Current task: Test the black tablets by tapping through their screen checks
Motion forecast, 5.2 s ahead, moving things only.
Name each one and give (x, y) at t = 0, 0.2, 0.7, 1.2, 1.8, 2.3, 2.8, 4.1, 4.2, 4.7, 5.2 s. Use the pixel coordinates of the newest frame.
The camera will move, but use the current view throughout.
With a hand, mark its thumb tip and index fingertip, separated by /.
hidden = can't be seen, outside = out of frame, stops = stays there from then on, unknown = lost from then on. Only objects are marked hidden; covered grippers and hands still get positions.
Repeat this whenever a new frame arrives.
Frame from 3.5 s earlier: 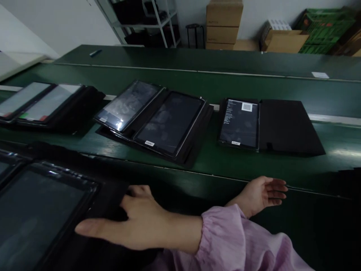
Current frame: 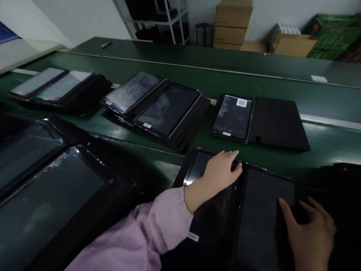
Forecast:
left hand: (239, 163)/(237, 152) (217, 154)/(223, 147) (184, 197)/(186, 176) (188, 180)/(188, 165) (185, 179)/(187, 169) (185, 179)/(187, 169) (185, 181)/(188, 169) (185, 184)/(188, 170) (184, 186)/(187, 172) (181, 190)/(185, 178) (181, 188)/(184, 178)
right hand: (281, 197)/(294, 205) (291, 205)/(296, 204) (300, 235)/(298, 221) (300, 242)/(299, 220) (286, 200)/(292, 187) (288, 202)/(294, 191) (286, 202)/(294, 191) unknown

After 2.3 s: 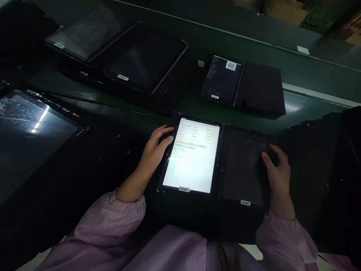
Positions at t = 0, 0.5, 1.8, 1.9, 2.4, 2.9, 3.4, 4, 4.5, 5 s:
left hand: (172, 136)/(174, 130) (173, 138)/(175, 130) (173, 142)/(175, 131) (171, 144)/(174, 133) (169, 147)/(172, 137) (169, 146)/(172, 138) (170, 151)/(170, 140) (180, 189)/(165, 150) (186, 174)/(168, 142) (181, 163)/(165, 136)

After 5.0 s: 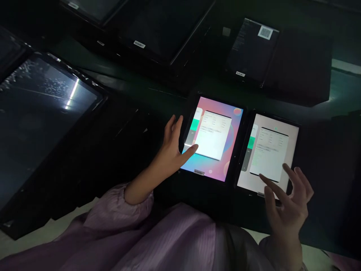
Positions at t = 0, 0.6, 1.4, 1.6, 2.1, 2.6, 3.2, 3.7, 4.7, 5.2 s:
left hand: (198, 145)/(182, 116) (187, 136)/(180, 114) (188, 133)/(182, 113) (187, 131)/(181, 113) (187, 129)/(182, 112) (185, 126)/(181, 111) (181, 119)/(182, 109) stops
right hand: (264, 184)/(259, 179) (248, 172)/(247, 162) (256, 169)/(251, 161) (253, 169)/(248, 161) (254, 169)/(249, 160) (287, 162)/(282, 154) (290, 157)/(283, 151) (289, 158)/(281, 152) (260, 163)/(254, 161) (297, 160)/(289, 155)

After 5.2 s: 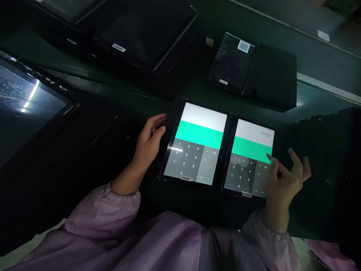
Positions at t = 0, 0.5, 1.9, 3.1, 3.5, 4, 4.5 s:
left hand: (164, 127)/(165, 117) (164, 127)/(166, 118) (168, 137)/(170, 125) (180, 146)/(174, 124) (175, 143)/(172, 124) (172, 140)/(171, 124) (170, 132)/(170, 120)
right hand: (274, 160)/(267, 156) (269, 158)/(263, 154) (220, 149)/(215, 144) (218, 150)/(214, 145) (212, 149)/(208, 143) (233, 148)/(228, 140) (260, 148)/(255, 142)

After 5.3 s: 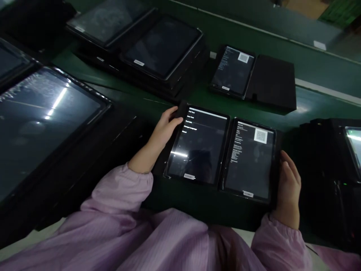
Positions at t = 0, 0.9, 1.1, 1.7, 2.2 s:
left hand: (180, 118)/(179, 108) (174, 121)/(180, 114) (174, 122)/(180, 115) (183, 130)/(181, 115) (180, 123)/(181, 114)
right hand: (283, 160)/(280, 152) (232, 168)/(225, 163) (229, 168)/(221, 163) (262, 161)/(253, 156) (242, 155)/(237, 154)

